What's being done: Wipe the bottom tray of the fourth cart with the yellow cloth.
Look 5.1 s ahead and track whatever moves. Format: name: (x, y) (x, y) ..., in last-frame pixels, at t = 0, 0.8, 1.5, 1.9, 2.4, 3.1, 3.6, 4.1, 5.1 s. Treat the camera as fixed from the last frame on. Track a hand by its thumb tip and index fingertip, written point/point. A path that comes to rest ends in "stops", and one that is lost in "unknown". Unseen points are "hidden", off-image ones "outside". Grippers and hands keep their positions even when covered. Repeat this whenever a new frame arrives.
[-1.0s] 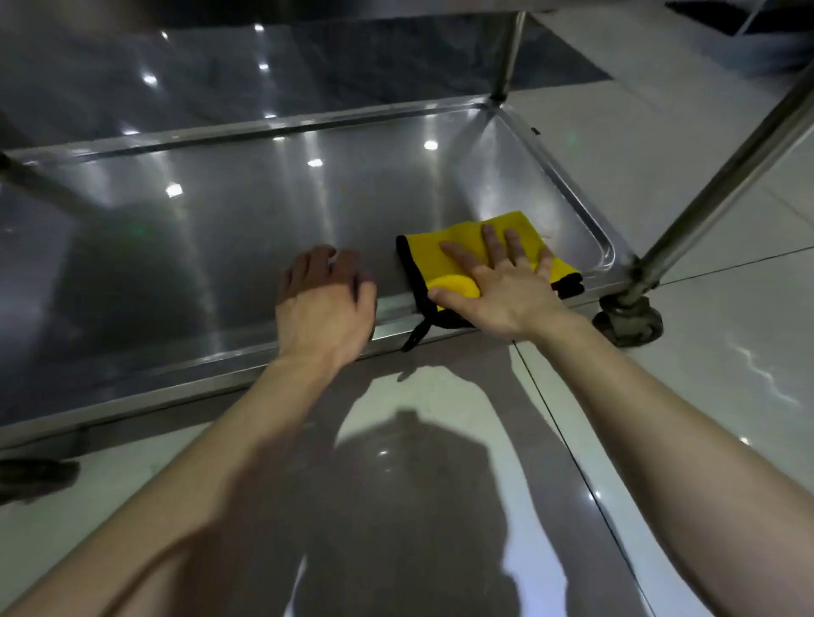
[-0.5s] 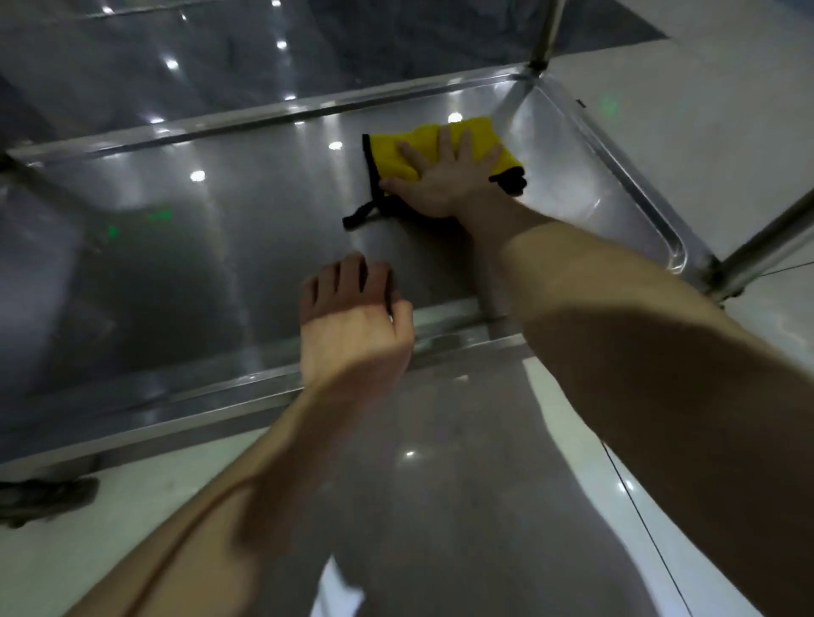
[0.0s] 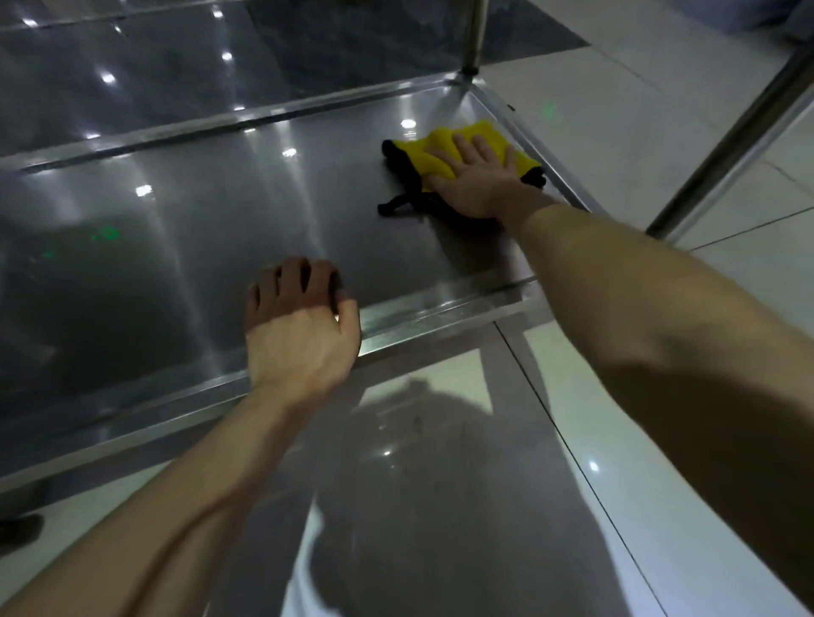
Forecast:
yellow cloth with black trim: (462, 165) (470, 267) (412, 168) (508, 261) (402, 315) (264, 354) (265, 207) (198, 366) outside
left hand: (334, 295)/(325, 285) (332, 297)/(324, 285) (325, 293)/(323, 283) (323, 286)/(319, 281) (130, 358)/(137, 364) (109, 407)/(99, 357) (128, 404)/(89, 358) (94, 437)/outside outside
right hand: (428, 176)/(434, 146) (432, 294)/(432, 250) (375, 185)/(376, 153) (485, 285)/(461, 253) (399, 370)/(376, 310) (234, 430)/(211, 354) (199, 235)/(222, 191) (173, 433)/(150, 372) outside

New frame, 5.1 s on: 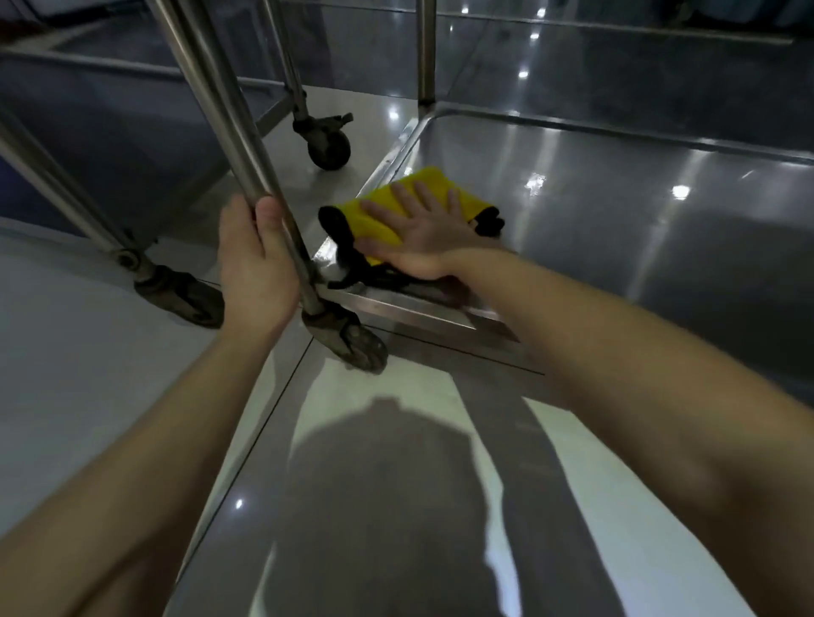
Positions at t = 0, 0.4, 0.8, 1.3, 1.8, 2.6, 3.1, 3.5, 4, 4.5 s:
yellow cloth with black trim: (407, 223) (505, 178) (410, 222) (439, 297) (42, 171) outside hidden hidden hidden hidden
left hand: (264, 200)/(275, 221) (269, 207)/(277, 222) (279, 208)/(289, 227) (283, 220)/(282, 222) outside/(88, 230) outside unknown
right hand: (356, 239)/(365, 199) (451, 179)/(474, 154) (357, 239)/(370, 202) (429, 331)/(401, 295) outside (198, 335)/(186, 314) unknown

